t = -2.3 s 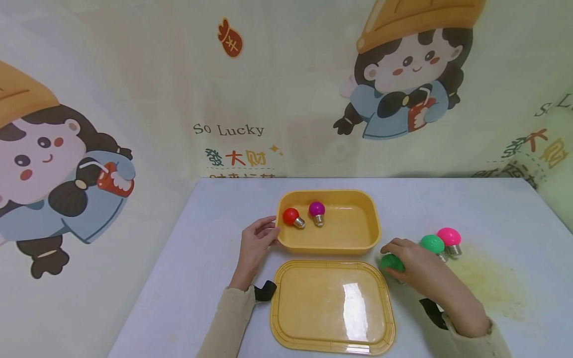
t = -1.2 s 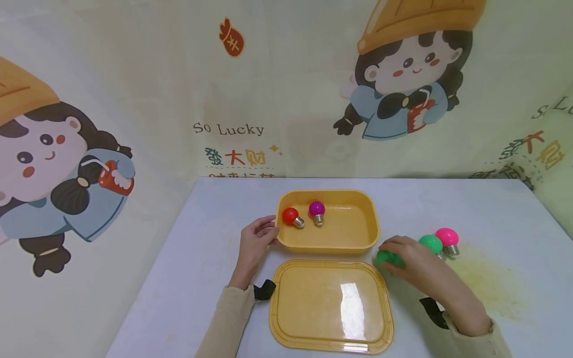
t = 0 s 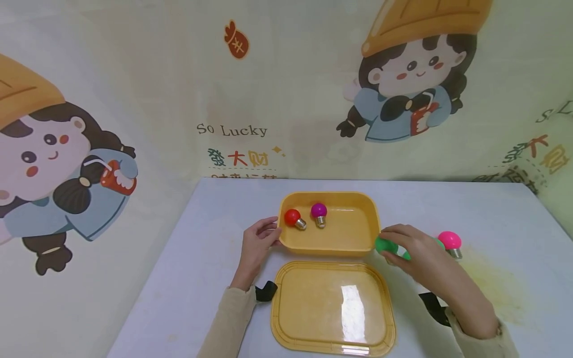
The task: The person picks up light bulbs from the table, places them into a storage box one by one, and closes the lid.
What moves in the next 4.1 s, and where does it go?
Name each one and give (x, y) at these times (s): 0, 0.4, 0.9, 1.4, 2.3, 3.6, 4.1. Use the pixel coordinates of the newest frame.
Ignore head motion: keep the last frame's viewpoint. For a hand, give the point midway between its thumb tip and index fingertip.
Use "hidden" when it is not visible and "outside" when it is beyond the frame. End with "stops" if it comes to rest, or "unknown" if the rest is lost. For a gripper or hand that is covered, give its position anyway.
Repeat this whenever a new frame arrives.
green light bulb: (386, 246) (380, 238) (371, 232) (361, 228) (343, 228) (334, 229) (333, 229)
right hand: (383, 250) (378, 243) (369, 236) (358, 229) (340, 231) (329, 229) (328, 228)

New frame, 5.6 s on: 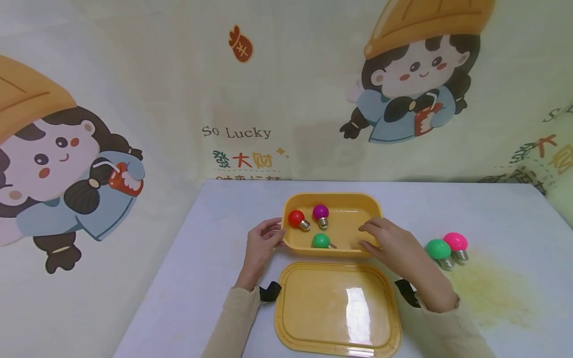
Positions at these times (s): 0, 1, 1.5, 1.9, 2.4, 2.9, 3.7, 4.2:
green light bulb: (420, 262) (420, 262) (420, 262) (420, 261) (422, 261) (420, 259) (408, 248) (399, 239)
right hand: (363, 241) (393, 252) (405, 259) (414, 265) (416, 266) (414, 262) (402, 250) (393, 241)

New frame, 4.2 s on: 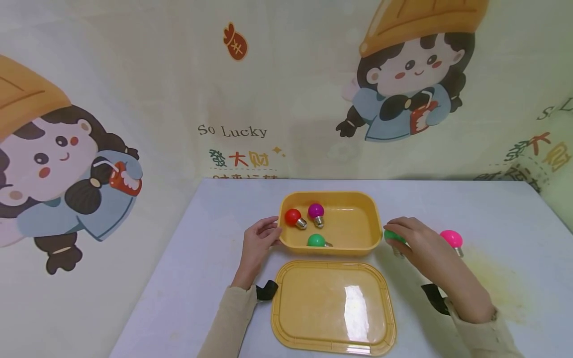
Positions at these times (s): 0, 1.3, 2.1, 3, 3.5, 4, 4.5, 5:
green light bulb: (394, 237) (374, 227) (359, 225) (345, 227) (341, 227) stops
right hand: (388, 239) (367, 230) (353, 227) (340, 230) (337, 231) (334, 230) (333, 231) (342, 230)

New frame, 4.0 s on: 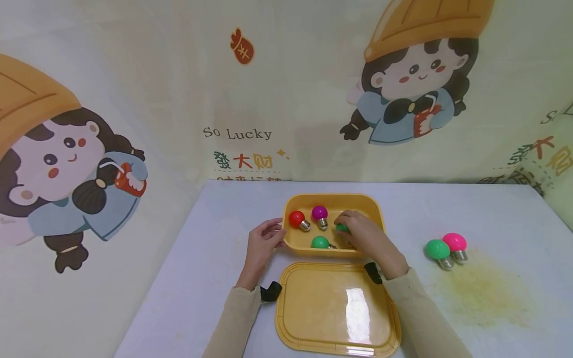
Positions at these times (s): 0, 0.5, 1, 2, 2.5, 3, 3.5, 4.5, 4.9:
right hand: (337, 232) (337, 233) (346, 232) (372, 235) (387, 239) (404, 241) (415, 245) (432, 251) (434, 256)

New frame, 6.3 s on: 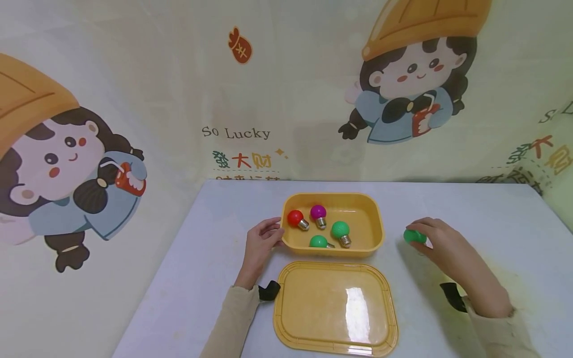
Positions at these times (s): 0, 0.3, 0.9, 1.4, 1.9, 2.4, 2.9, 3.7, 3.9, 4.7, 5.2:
green light bulb: (415, 237) (409, 236) (399, 230) (391, 226) (382, 224) (373, 222) (363, 221) (355, 226) stops
right hand: (413, 241) (406, 240) (399, 233) (389, 229) (380, 229) (371, 225) (361, 224) (354, 228) (353, 228) (357, 227) (370, 227)

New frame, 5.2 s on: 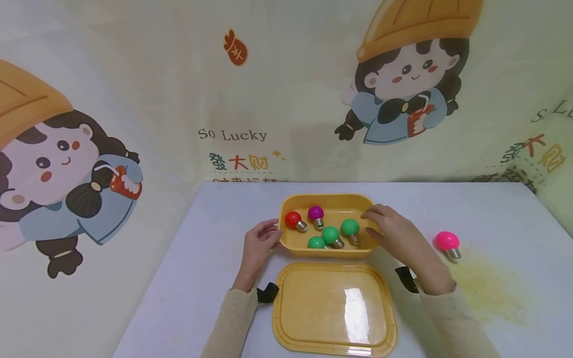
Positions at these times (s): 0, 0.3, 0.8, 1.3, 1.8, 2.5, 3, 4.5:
pink light bulb: (448, 243) (448, 243) (448, 243) (448, 243) (448, 243) (448, 243) (445, 239) (417, 231)
right hand: (367, 227) (375, 229) (389, 235) (403, 237) (418, 236) (437, 237) (439, 240) (411, 235)

